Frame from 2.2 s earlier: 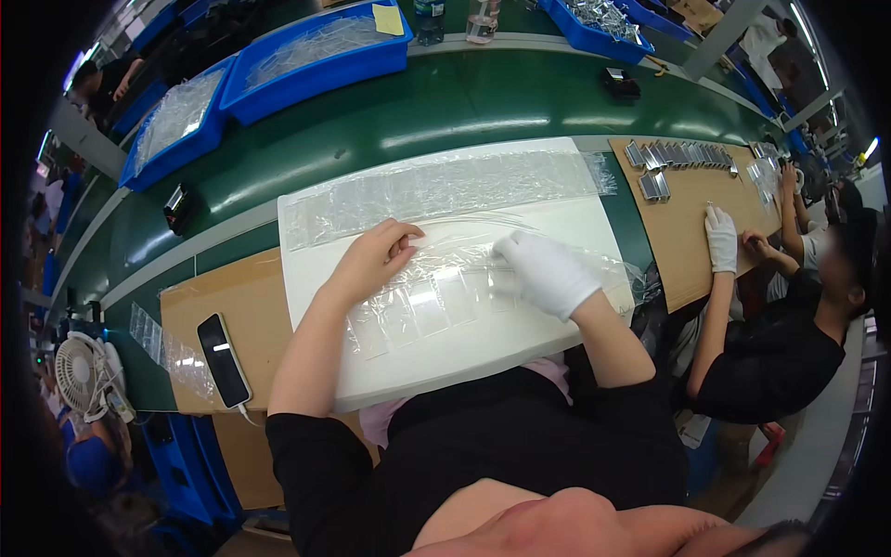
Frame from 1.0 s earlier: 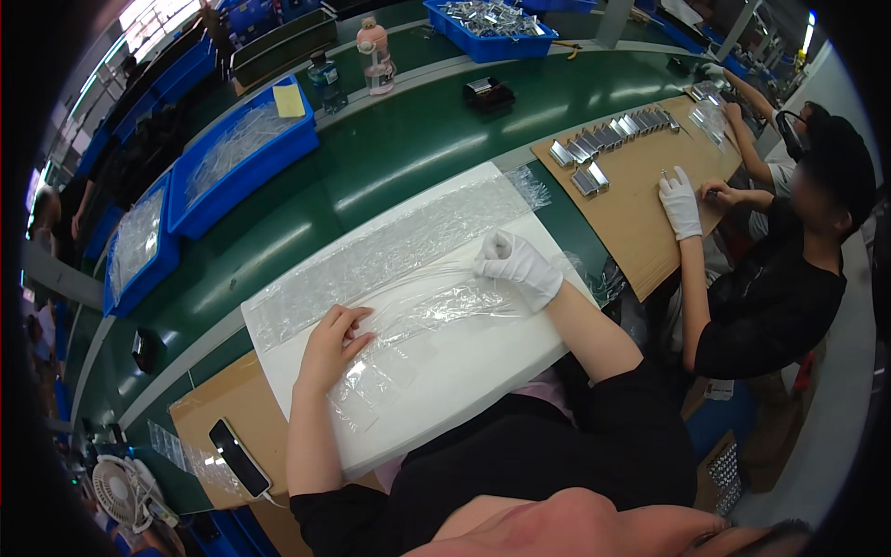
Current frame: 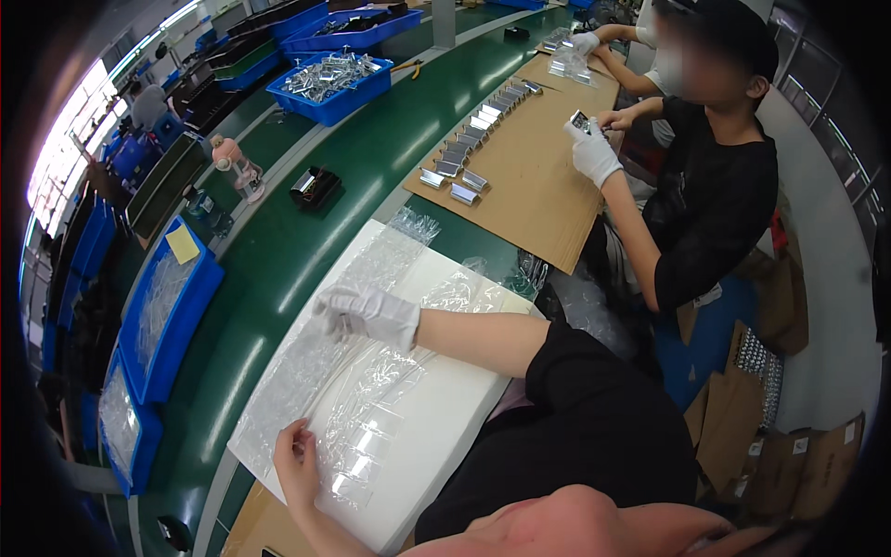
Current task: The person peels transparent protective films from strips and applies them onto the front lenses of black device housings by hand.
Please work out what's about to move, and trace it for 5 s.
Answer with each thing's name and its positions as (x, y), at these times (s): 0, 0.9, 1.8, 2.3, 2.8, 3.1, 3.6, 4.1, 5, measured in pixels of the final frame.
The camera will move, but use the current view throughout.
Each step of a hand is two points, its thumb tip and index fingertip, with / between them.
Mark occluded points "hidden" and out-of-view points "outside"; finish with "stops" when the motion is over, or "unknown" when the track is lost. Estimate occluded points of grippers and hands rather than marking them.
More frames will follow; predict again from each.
black device housing: (316, 189) (283, 220) (222, 463) (252, 433) (252, 433) (253, 430) (280, 454) (299, 447) (201, 415)
transparent plastic strip: (383, 390) (383, 390) (383, 390) (389, 409) (363, 418) (355, 421) (316, 467) (316, 467) (331, 451)
small clear rectangular piece: (320, 309) (347, 246) hidden hidden hidden hidden hidden hidden hidden
small clear rectangular piece: hidden hidden hidden hidden (361, 396) (320, 362) (319, 404) (325, 405) hidden
left hand: (311, 443)/(305, 422) (296, 236)/(285, 215) (232, 440)/(230, 419) (340, 411)/(283, 392) (344, 417)/(283, 395) (337, 421)/(282, 402) (253, 440)/(282, 406) (273, 431)/(306, 401) (293, 421)/(280, 410)
right hand: (321, 315)/(309, 300) (350, 273)/(348, 253) (199, 308)/(200, 246) (395, 420)/(367, 392) (390, 412)/(374, 397) (321, 344)/(327, 349) (314, 390)/(323, 395) (322, 398)/(329, 401) (365, 443)/(334, 423)

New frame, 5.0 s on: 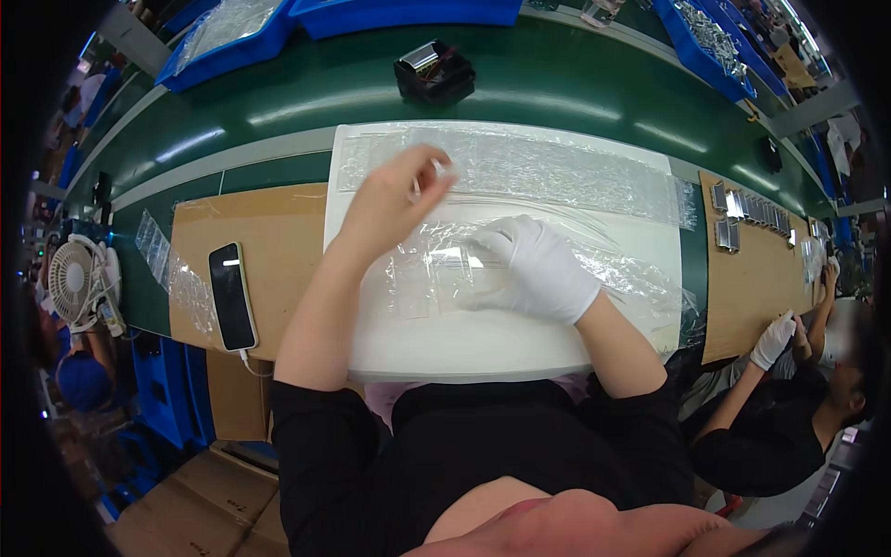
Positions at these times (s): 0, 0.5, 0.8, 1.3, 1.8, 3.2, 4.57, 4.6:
transparent plastic strip: (480, 265) (480, 274) (521, 271) (543, 290) (543, 304) (548, 258) stops
left hand: (446, 190)/(444, 167) (458, 241)/(465, 218) (461, 240)/(471, 218) (469, 247)/(483, 234) (503, 281)/(507, 260) (488, 252)/(512, 235) (474, 257)/(498, 243) (474, 256)/(498, 242)
right hand: (476, 281)/(477, 236) (478, 301)/(475, 237) (478, 301)/(480, 280) (597, 303)/(614, 283) (532, 323)/(529, 291) (655, 157)/(624, 152) (660, 170)/(651, 184) (661, 169)/(651, 183)

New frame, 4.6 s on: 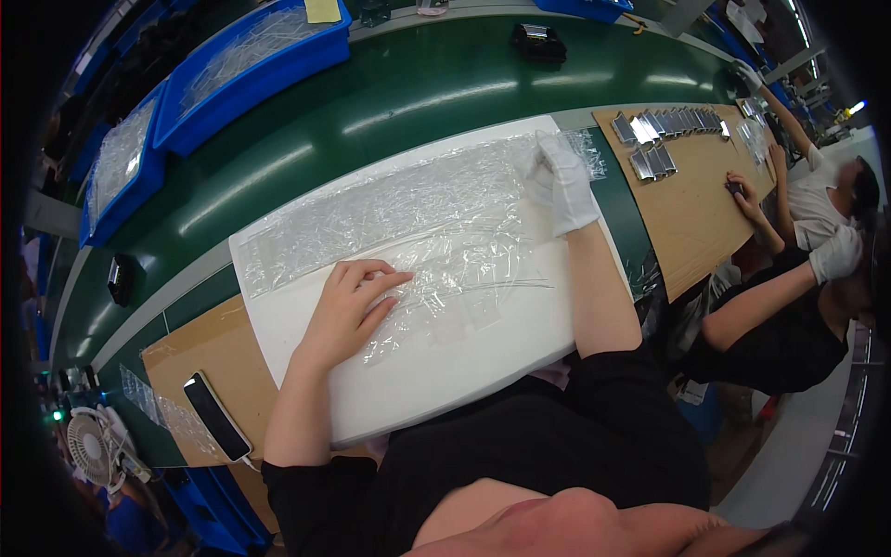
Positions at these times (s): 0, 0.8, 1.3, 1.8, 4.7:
right hand: (546, 134)/(540, 153) (534, 142)/(529, 178) (526, 149)/(525, 182) (542, 143)/(541, 169) (552, 140)/(558, 174)

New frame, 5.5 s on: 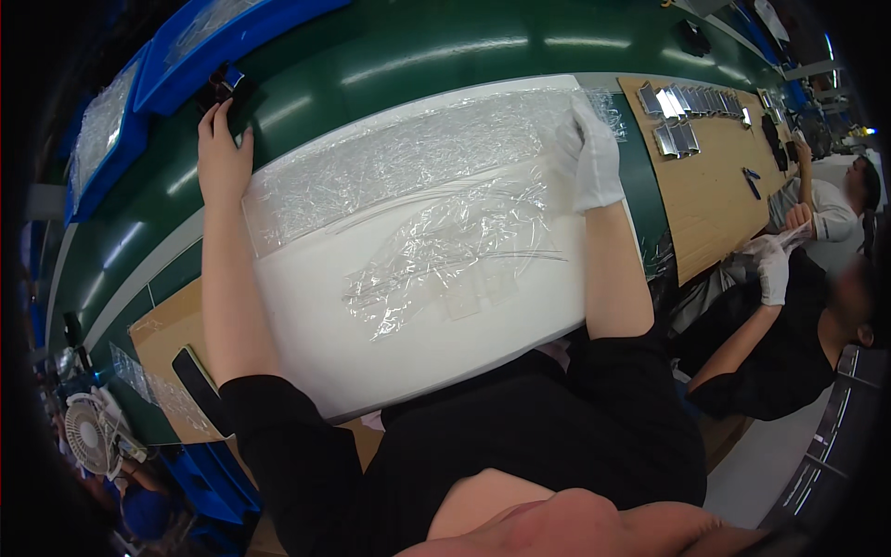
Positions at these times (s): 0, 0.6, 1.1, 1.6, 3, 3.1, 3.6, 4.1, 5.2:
black device housing: (223, 92) (192, 118) (200, 125) (340, 83) (492, 194) (486, 187) (485, 188) (487, 184) (373, 283)
left hand: (240, 130)/(227, 104) (215, 146)/(213, 120) (210, 153)/(208, 128) (289, 78)/(287, 61) (466, 177)/(481, 137) (459, 167)/(474, 130) (462, 164)/(472, 128) (460, 163)/(472, 124) (347, 260)/(362, 222)
right hand: (579, 101)/(576, 132) (577, 107)/(578, 136) (562, 105)/(563, 138) (604, 95)/(581, 105) (582, 126)/(560, 84) (575, 126)/(563, 82) (567, 119)/(574, 91) (589, 108)/(583, 87) (457, 268)/(462, 232)

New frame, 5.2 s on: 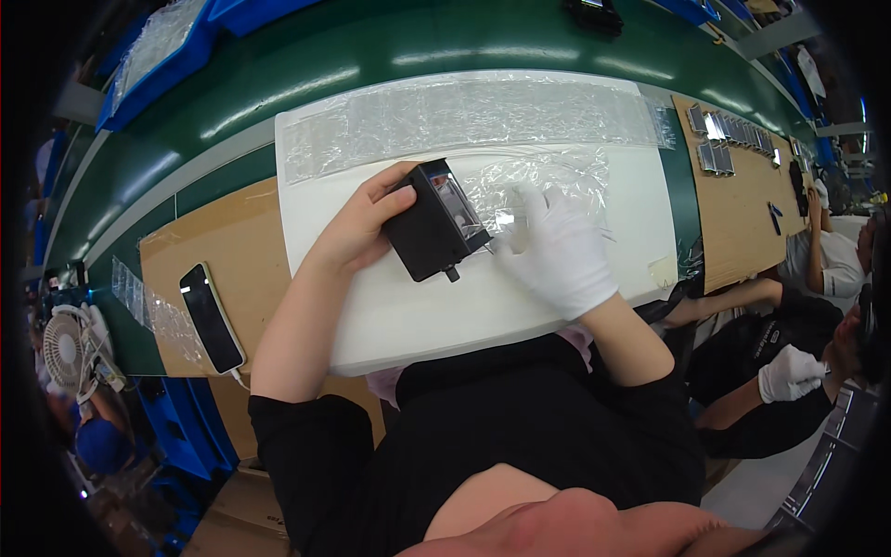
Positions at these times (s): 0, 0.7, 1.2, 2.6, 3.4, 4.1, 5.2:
black device housing: (433, 221) (429, 237) (457, 229) (469, 262) (469, 258) (367, 24) (367, 24)
black device housing: (593, 13) (593, 13) (593, 13) (593, 13) (593, 13) (593, 13) (265, 39)
transparent plastic strip: (529, 192) (552, 191) (552, 191) (552, 191) (552, 191) (555, 189) (493, 206)
small clear rectangular piece: (507, 227) (527, 221) (532, 218) (521, 252) (510, 268) hidden hidden
left hand: (409, 195)/(426, 167) (415, 223)/(433, 186) (440, 175)/(491, 179) (463, 228)/(506, 209) (474, 252)/(490, 203) (522, 204)/(526, 181) (281, 60)/(264, 53)
right hand: (512, 228)/(523, 194) (525, 233)/(525, 199) (524, 230)/(526, 206) (540, 231)/(531, 247) (525, 259)/(518, 268) (545, 240)/(552, 211) (559, 104)/(539, 98)

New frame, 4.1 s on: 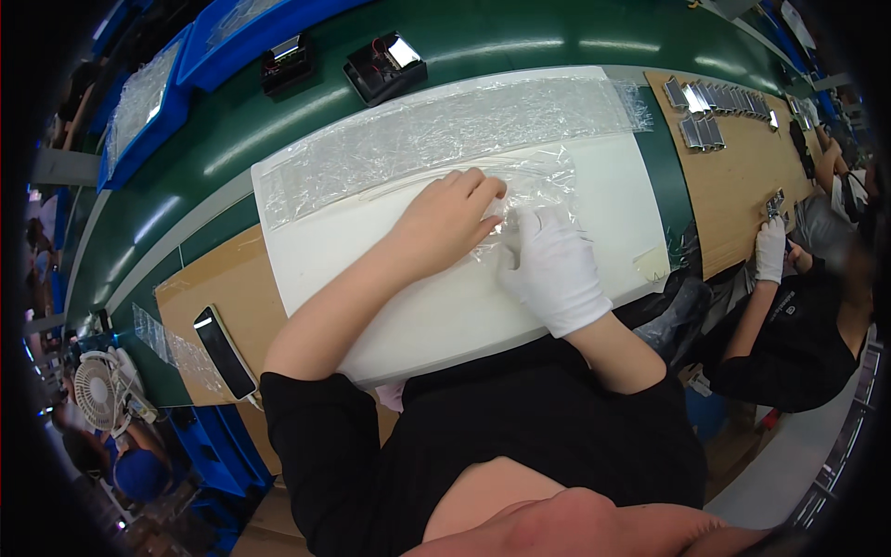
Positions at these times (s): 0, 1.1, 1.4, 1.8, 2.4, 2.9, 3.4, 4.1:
black device housing: (288, 64) (235, 91) (286, 75) (424, 139) (438, 148) (436, 149) (434, 150) (402, 90)
transparent plastic strip: (518, 198) (457, 223) stops
small clear rectangular piece: hidden (486, 127) (498, 126) (501, 115) (478, 138) (473, 147) (456, 156) hidden
left hand: (495, 213)/(497, 190) (258, 103)/(241, 98) (238, 75)/(251, 70) (389, 79)/(408, 92) (408, 83)/(427, 104) (400, 84)/(420, 109) (407, 83)/(423, 109) (369, 69)/(380, 75)
right hand: (524, 246)/(527, 216) (508, 111)/(490, 107) (512, 120)/(501, 111) (504, 125)/(513, 81) (488, 147)/(495, 105) (491, 143)/(489, 111) (502, 135)/(502, 102) (460, 169)/(462, 122)

